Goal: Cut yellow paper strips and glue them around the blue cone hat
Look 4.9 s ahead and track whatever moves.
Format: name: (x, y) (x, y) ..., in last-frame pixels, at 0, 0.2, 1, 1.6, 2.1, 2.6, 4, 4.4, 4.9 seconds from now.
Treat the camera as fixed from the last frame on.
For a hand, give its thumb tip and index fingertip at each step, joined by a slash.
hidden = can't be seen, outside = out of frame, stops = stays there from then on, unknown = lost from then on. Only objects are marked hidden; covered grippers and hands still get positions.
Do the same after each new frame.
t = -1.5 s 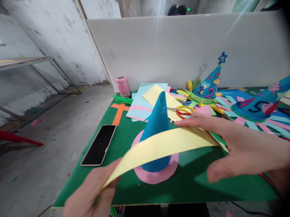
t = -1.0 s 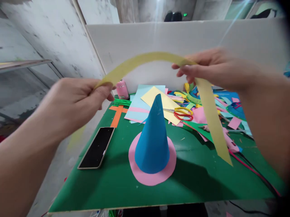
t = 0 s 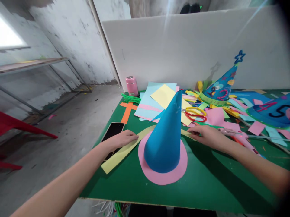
long yellow paper strip: (147, 131) (147, 133) (187, 143) (193, 165) (182, 140) (181, 135) (168, 157) (170, 152) (164, 154)
blue cone hat with pink brim: (165, 142) (165, 142) (165, 142) (168, 141) (162, 129) (165, 120) stops
left hand: (141, 137)/(135, 144) (140, 140)/(132, 145) (148, 141)/(149, 142) (158, 169)/(147, 140) (159, 163)/(148, 142) (160, 159)/(161, 161) (169, 151)/(164, 157) (167, 152)/(164, 160) (164, 156)/(161, 159)
right hand: (190, 136)/(190, 137) (193, 136)/(191, 136) (195, 155)/(201, 157) (185, 152)/(177, 138) (175, 133)/(168, 132) (194, 148)/(184, 132) (171, 159)/(171, 157) (170, 157)/(171, 155) (170, 155)/(170, 155)

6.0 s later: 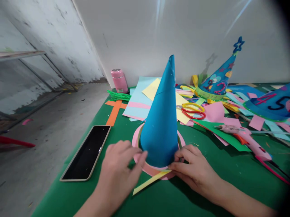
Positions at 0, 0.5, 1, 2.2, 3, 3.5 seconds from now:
long yellow paper strip: (163, 172) (162, 170) (163, 178) (167, 178) stops
left hand: (146, 151)/(144, 154) (143, 121)/(153, 124) (135, 131)/(145, 133) (136, 150)/(139, 140) (138, 145)/(141, 136) (138, 142)/(142, 136)
right hand: (174, 169)/(169, 169) (179, 166)/(173, 167) (191, 169)/(182, 167) (192, 163)/(180, 159) (195, 166)/(183, 157) (189, 164)/(183, 161)

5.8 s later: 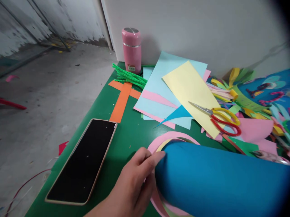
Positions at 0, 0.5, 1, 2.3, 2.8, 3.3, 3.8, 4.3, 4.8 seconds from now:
long yellow paper strip: (162, 145) outside outside (158, 148) (157, 150) outside outside outside outside
left hand: (153, 171)/(167, 157) (153, 164)/(170, 159) (154, 162)/(165, 161) (145, 169)/(162, 164) (148, 165)/(160, 165) (149, 161)/(153, 154) outside outside outside

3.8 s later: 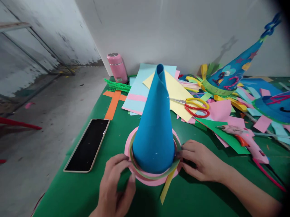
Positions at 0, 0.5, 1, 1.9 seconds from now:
long yellow paper strip: (159, 177) (166, 173) (163, 177) (155, 182)
left hand: (129, 175)/(134, 164) (156, 185)/(157, 177) (147, 190)/(147, 175) (129, 170)/(128, 152)
right hand: (183, 162)/(178, 162) (182, 168)/(180, 170) (178, 173)/(176, 175) (174, 176)/(170, 179)

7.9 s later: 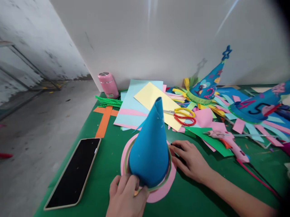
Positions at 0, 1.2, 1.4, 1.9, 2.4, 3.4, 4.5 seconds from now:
long yellow paper strip: hidden (164, 184) (164, 186) (165, 185) (167, 184) (171, 178) (156, 186)
right hand: (175, 157)/(168, 148) (182, 148)/(179, 144) (182, 148)/(179, 145) (184, 148)/(179, 144) (181, 153)/(175, 140) (182, 154)/(178, 140) (169, 183)/(166, 182)

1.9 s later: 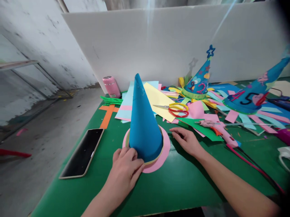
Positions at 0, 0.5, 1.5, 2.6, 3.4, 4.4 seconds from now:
long yellow paper strip: (153, 161) (155, 159) (159, 155) (146, 162) (151, 160) (156, 156)
left hand: (143, 163)/(143, 169) (144, 161)/(145, 169) (149, 158)/(153, 163) (140, 167)/(141, 165) (147, 166)/(150, 161) (147, 161)/(152, 160)
right hand: (174, 134)/(170, 131) (169, 135)/(164, 125) (170, 137)/(166, 125) (158, 160)/(155, 160) (157, 161)/(155, 160) (166, 156)/(163, 155)

